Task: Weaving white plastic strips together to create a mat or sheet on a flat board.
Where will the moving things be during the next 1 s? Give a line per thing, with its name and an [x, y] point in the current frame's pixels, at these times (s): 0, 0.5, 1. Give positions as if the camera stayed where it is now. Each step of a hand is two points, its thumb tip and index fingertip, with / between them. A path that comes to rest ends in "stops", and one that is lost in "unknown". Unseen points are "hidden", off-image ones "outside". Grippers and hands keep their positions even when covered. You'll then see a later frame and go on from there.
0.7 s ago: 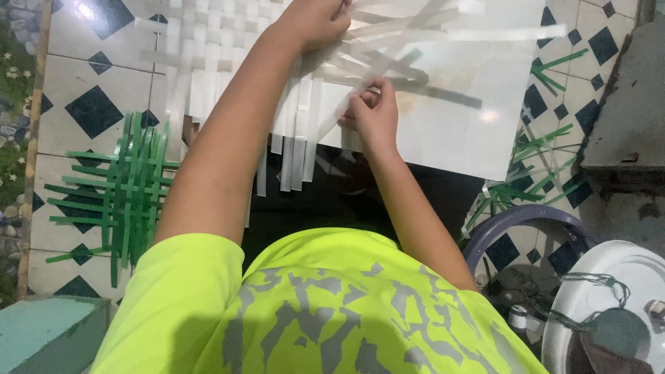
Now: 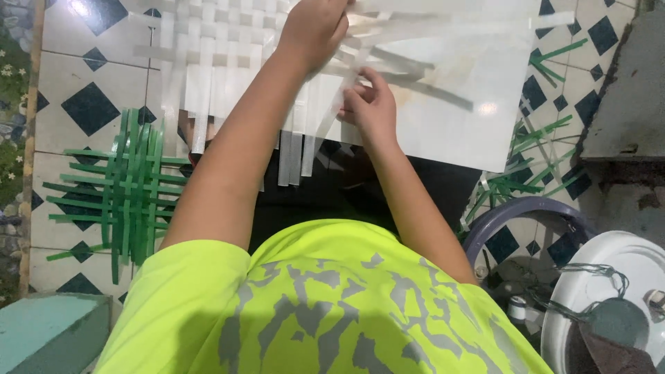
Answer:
loose translucent white plastic strip: [351, 79] [350, 99] [347, 112]
left hand: [339, 16]/[348, 7] [350, 12]/[337, 29] [371, 43]/[376, 19]
right hand: [349, 92]/[358, 69] [360, 89]/[358, 68] [396, 89]/[390, 82]

